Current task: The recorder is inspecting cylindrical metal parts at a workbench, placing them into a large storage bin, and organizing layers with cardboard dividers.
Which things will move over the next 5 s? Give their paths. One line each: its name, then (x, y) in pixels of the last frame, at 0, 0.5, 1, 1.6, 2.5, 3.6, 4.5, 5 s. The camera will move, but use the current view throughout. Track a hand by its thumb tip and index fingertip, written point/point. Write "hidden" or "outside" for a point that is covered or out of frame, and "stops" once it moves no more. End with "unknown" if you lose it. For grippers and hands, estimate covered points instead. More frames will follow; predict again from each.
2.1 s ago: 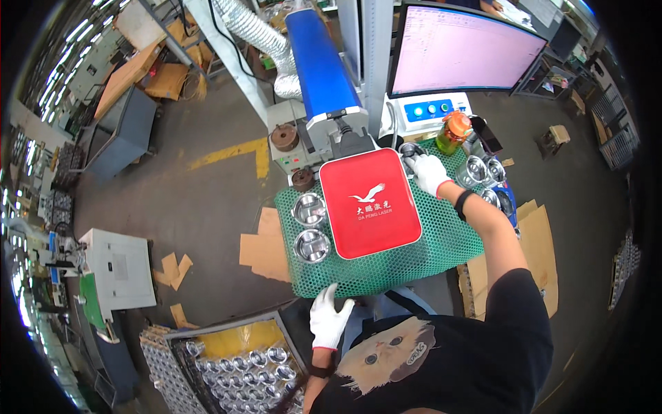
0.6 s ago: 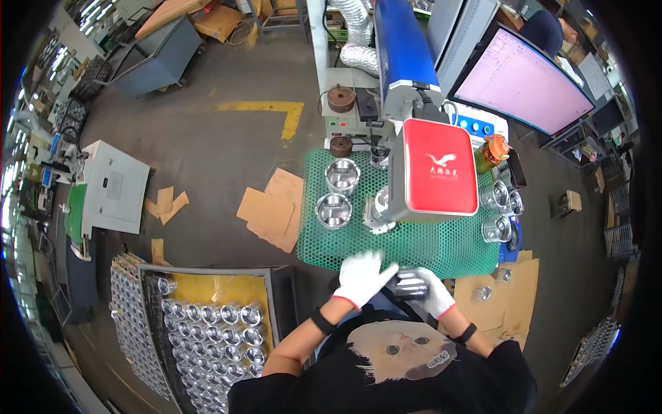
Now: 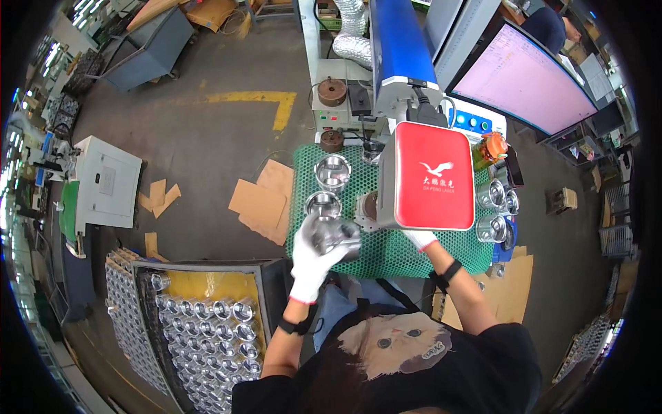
shiny metal piston: (404, 243) (378, 198) (382, 203) stops
shiny metal piston: (337, 238) (270, 333) (302, 307) (359, 310) (335, 242) hidden (233, 297) (205, 283)
shiny metal piston: (332, 172) (332, 172) (332, 172) (332, 172) (332, 172) (334, 175) (230, 389) (197, 339)
shiny metal piston: (323, 207) (323, 207) (323, 207) (323, 207) (323, 207) (368, 262) (204, 292) (186, 278)
left hand: (346, 247)/(318, 215) (266, 330)/(249, 318) (314, 313)/(284, 292) (331, 289)/(344, 276) (318, 254)/(334, 250) (341, 182)/(340, 180) (249, 382)/(248, 380) (229, 332)/(229, 333)
right hand: (391, 215)/(401, 191) (366, 213)/(372, 184) (365, 240)/(369, 226) (358, 278)/(341, 295) (322, 262)/(329, 255) (381, 284)/(378, 274) (216, 299)/(210, 298) (190, 282)/(188, 282)

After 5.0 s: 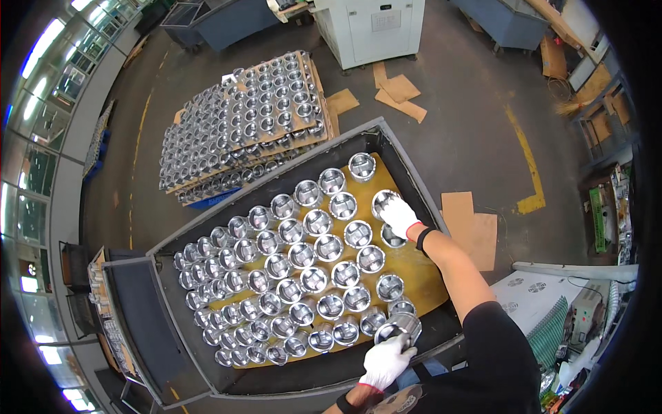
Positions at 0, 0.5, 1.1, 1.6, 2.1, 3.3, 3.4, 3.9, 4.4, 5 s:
shiny metal piston: (394, 234) (383, 213) (392, 214) stops
shiny metal piston: (398, 331) (417, 273) (403, 242) stops
shiny metal piston: (386, 204) (374, 187) stops
left hand: (416, 349)/(407, 342) (430, 288)/(425, 284) (407, 255)/(409, 251) (376, 353)/(366, 344) outside (355, 401)/(357, 395) (353, 408)/(350, 402) outside outside outside
right hand: (389, 217)/(383, 210) (390, 212)/(383, 195) (456, 282)/(459, 270) (384, 362)/(384, 355) outside outside outside outside outside outside

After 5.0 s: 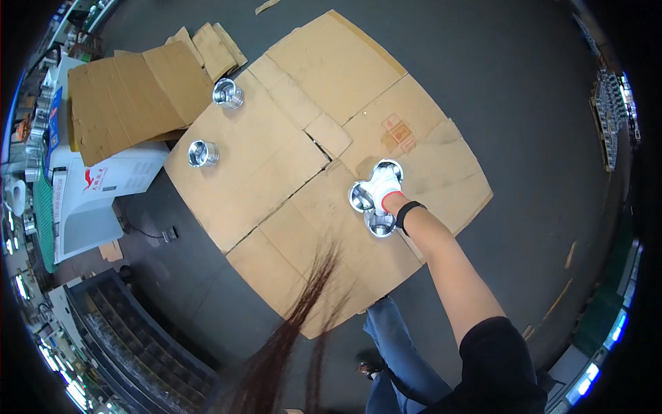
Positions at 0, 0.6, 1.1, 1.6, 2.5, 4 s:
bunch of three metal pistons: (379, 198) (380, 206) (407, 298) (399, 370) (129, 238) (71, 128)
left hand: (296, 403)/(297, 400) (307, 408)/(309, 406) (315, 409)/(318, 406) outside (127, 347)/(129, 342) (64, 217)/(53, 200)
right hand: (364, 189)/(373, 180) (379, 205)/(377, 200) (399, 318)/(404, 291) (356, 411)/(371, 387) (79, 287)/(74, 268) (101, 217)/(111, 211)

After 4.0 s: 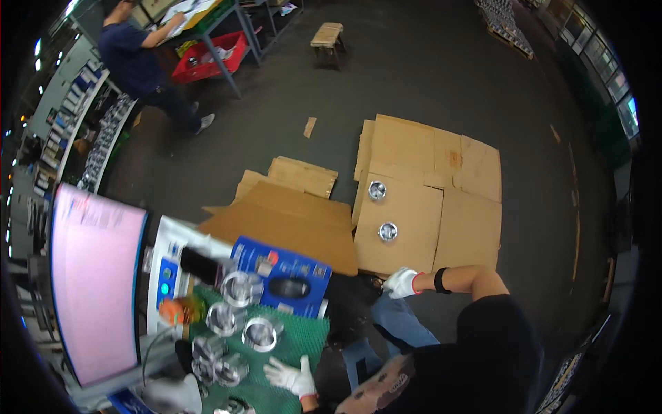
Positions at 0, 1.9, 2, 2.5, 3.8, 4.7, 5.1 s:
shiny metal piston: (388, 232) (393, 254) (397, 261) (454, 300) (264, 373) (272, 412) (272, 412)
shiny metal piston: (378, 190) (411, 255) (416, 261) (467, 283) (250, 352) (258, 394) (258, 394)
right hand: (392, 295)/(388, 290) (400, 253)/(406, 253) (404, 261)/(408, 261) (456, 286)/(455, 282) (264, 361)/(258, 352) outside (309, 406)/(312, 405)

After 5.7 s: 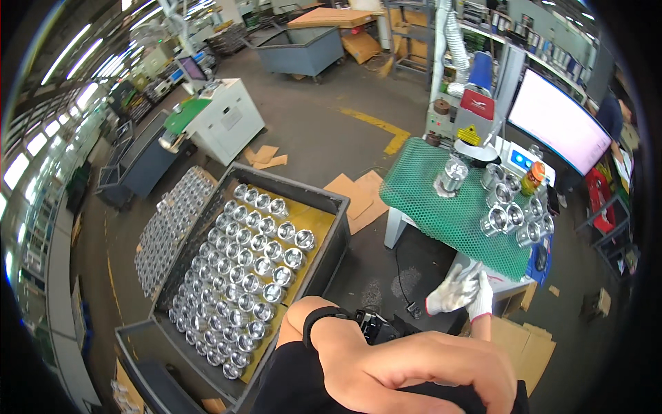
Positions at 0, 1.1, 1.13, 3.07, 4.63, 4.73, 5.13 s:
left hand: outside (342, 397)/outside (341, 394)/outside unknown
right hand: (483, 274)/(476, 271) (472, 287)/(465, 288) (472, 286)/(465, 288) (454, 289)/(454, 291) (478, 271)/(468, 272) (478, 271)/(469, 269) (459, 274)/(454, 274)

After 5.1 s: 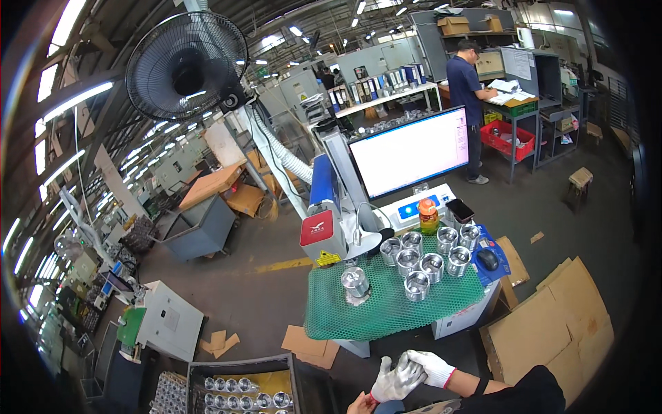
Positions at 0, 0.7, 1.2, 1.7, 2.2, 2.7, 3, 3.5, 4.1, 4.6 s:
shiny metal piston: (355, 282) (355, 282) (355, 282) (355, 282) (355, 282) (355, 282) (355, 282) (355, 282) (355, 282) (332, 330)
shiny metal piston: (417, 286) (417, 286) (417, 286) (417, 286) (417, 286) (417, 286) (417, 286) (366, 345) (319, 334) (408, 326)
left hand: (369, 390)/(385, 384) (345, 367)/(342, 361) (333, 359)/(341, 353) (336, 352)/(338, 342) (335, 316)/(345, 312) (330, 326)/(340, 325) (315, 378)/(321, 378) (315, 368)/(327, 366) (304, 328)/(322, 326) (363, 277)/(358, 271)
right hand: (410, 354)/(406, 357) (350, 372)/(352, 364) (329, 359)/(341, 356) (326, 351)/(338, 348) (328, 343)/(337, 339) (332, 346)/(341, 345) (419, 294)/(423, 284) (371, 345)/(375, 339) (324, 347)/(319, 313) (411, 312)/(408, 318)

